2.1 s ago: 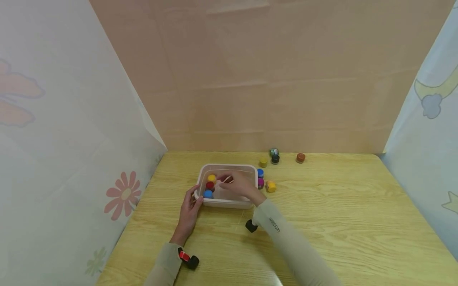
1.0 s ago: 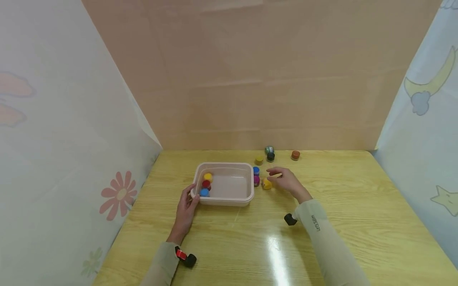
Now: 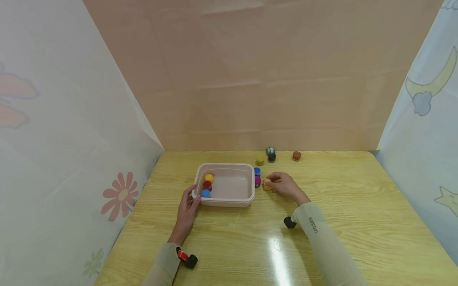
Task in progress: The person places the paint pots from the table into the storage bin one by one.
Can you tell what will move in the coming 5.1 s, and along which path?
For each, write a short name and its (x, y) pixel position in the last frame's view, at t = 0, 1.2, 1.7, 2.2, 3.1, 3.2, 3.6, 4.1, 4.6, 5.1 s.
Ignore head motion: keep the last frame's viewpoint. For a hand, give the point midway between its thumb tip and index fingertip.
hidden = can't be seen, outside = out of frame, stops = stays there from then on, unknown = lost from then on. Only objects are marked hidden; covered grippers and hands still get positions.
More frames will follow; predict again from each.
bright yellow paint pot: (267, 184) (273, 177) (271, 169) (271, 167) (247, 169) (245, 169) (237, 167) (221, 171) (220, 179) (218, 179)
right hand: (271, 183) (275, 177) (276, 169) (275, 169) (252, 172) (249, 171) (240, 169) (224, 172) (219, 180) (220, 181)

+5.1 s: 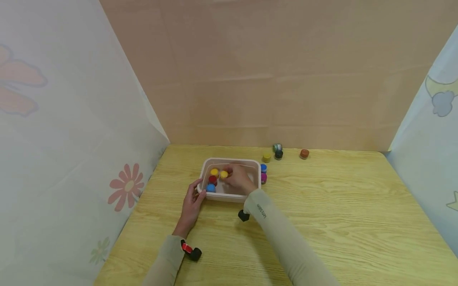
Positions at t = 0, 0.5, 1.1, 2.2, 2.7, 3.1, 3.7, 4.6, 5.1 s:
dark blue paint pot: (263, 168) (263, 168) hidden (263, 168) (264, 168) (267, 167) (269, 161) (250, 155) (232, 166)
right hand: (225, 177) (226, 175) (251, 155) (267, 167) (268, 167) (271, 165) (274, 158) (255, 152) (234, 164)

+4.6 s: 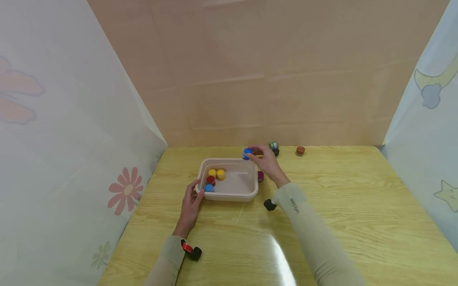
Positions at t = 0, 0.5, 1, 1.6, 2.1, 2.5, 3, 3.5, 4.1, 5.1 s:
dark blue paint pot: (247, 154) (230, 165) (221, 177) (218, 179) (219, 184) stops
magenta paint pot: (260, 176) (260, 176) (260, 176) (260, 176) (260, 176) (260, 176) (260, 176) (262, 177) (263, 177) (266, 155)
right hand: (252, 151) (231, 164) (221, 176) (219, 178) (220, 178) (231, 163) (263, 159) (265, 173) (263, 177) (268, 155)

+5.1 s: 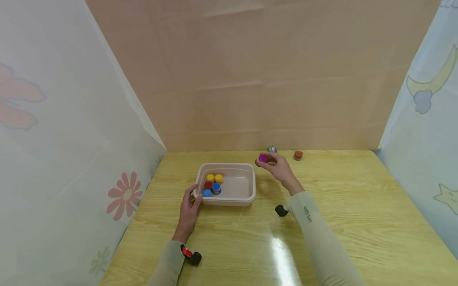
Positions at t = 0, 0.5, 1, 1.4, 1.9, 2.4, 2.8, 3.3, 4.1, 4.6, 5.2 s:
magenta paint pot: (262, 160) (260, 155) (256, 157) (245, 164) (232, 172) (221, 182) (219, 189) (217, 192) stops
right hand: (264, 159) (263, 154) (256, 157) (247, 163) (233, 171) (221, 183) (218, 192) (217, 195) (218, 194) (220, 190) (248, 157)

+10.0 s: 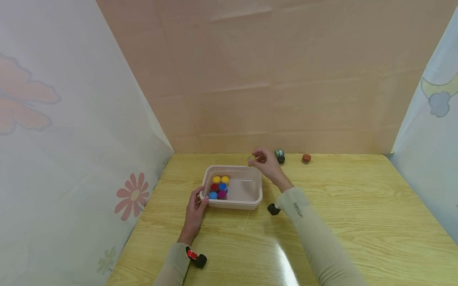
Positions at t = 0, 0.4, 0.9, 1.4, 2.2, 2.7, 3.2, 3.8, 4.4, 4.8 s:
ochre paint pot: (253, 160) (245, 164) (239, 168) (235, 171) (233, 176) (234, 180) stops
right hand: (254, 158) (246, 162) (240, 168) (236, 171) (235, 179) (235, 180) (236, 182) (236, 183) (245, 165) (269, 149)

